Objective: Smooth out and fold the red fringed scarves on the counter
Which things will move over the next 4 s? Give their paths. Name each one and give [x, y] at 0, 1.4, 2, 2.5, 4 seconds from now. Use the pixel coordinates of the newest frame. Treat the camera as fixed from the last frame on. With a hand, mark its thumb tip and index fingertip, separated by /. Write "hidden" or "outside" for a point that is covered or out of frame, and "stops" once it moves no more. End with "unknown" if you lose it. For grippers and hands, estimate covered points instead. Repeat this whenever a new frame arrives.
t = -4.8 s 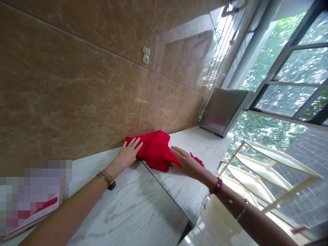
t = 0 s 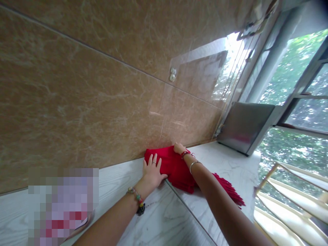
left hand: [168, 174]/[161, 158] [133, 215]/[133, 194] unknown
right hand: [173, 147]/[175, 145] [152, 205]/[157, 187] outside/[24, 241] unknown

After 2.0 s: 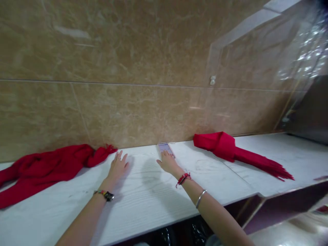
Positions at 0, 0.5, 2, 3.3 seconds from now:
red fringed scarf: [72, 157] [72, 157] [106, 148] [87, 159]
left hand: [127, 162]/[127, 155] [92, 160]/[86, 153] [88, 161]/[80, 152] [83, 166]/[65, 160]
right hand: [157, 161]/[160, 154] [116, 164]/[116, 155] [148, 121]/[148, 118] [103, 157]/[97, 151]

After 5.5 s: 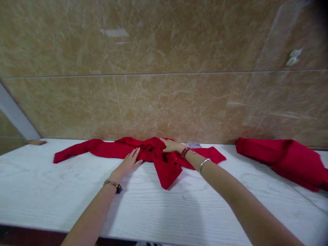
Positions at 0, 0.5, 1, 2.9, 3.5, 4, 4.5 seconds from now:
red fringed scarf: [105, 148] [116, 151] [112, 152] hidden [95, 148] [102, 146] [102, 146]
red fringed scarf: hidden hidden [204, 190] [183, 171] [183, 171] [184, 175] [188, 174]
left hand: [143, 160]/[140, 148] [127, 158]/[127, 148] [143, 161]/[143, 150] unknown

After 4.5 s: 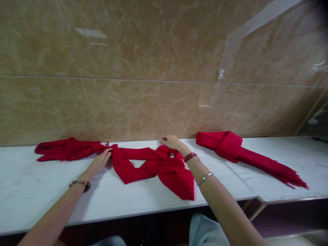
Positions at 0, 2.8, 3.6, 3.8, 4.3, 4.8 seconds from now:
red fringed scarf: [160, 167] [148, 153] [144, 152] [144, 151] [145, 151] [160, 150]
left hand: [111, 154]/[113, 151] [140, 146]/[140, 143] [158, 153]/[156, 155] [161, 156]/[159, 156] [163, 151]/[159, 150] [161, 137]/[162, 138]
right hand: [161, 142]/[161, 141] [186, 151]/[185, 151] [167, 152]/[167, 153] [167, 153]/[166, 154] [168, 147]/[167, 149] [171, 135]/[170, 137]

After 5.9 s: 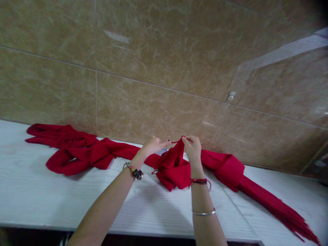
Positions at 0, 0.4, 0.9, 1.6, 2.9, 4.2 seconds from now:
red fringed scarf: [167, 164] [167, 160] [165, 154] [164, 160] [170, 165] [150, 165]
left hand: [170, 144]/[161, 152] [165, 152]/[163, 153] [143, 131]/[144, 132] [166, 146]/[163, 139] [176, 154]/[176, 149] [159, 139]/[158, 144]
right hand: [184, 136]/[184, 140] [188, 137]/[187, 139] [205, 143]/[201, 145] [173, 143]/[173, 144] [186, 139]/[189, 141] [160, 147]/[157, 144]

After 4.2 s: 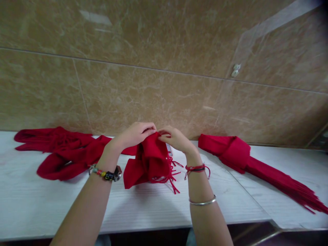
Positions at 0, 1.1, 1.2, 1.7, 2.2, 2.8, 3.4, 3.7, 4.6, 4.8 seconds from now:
red fringed scarf: [150, 160] [141, 159] [141, 160] [146, 164] [150, 158] [158, 148] [157, 160] stops
left hand: [155, 130]/[156, 136] [133, 138]/[132, 142] [137, 139]/[136, 143] [157, 141]/[157, 145] [144, 140]/[148, 141] [137, 136]/[143, 137] [162, 141]/[160, 145] [160, 141]/[158, 145] [162, 144]/[162, 147] [154, 150]/[157, 152]
right hand: [158, 139]/[155, 136] [165, 136]/[163, 139] [166, 139]/[164, 142] [156, 148]/[155, 149] [168, 136]/[169, 138] [189, 122]/[188, 125] [178, 134]/[177, 135] [172, 145]/[168, 144] [167, 143]/[162, 141] [173, 140]/[167, 141]

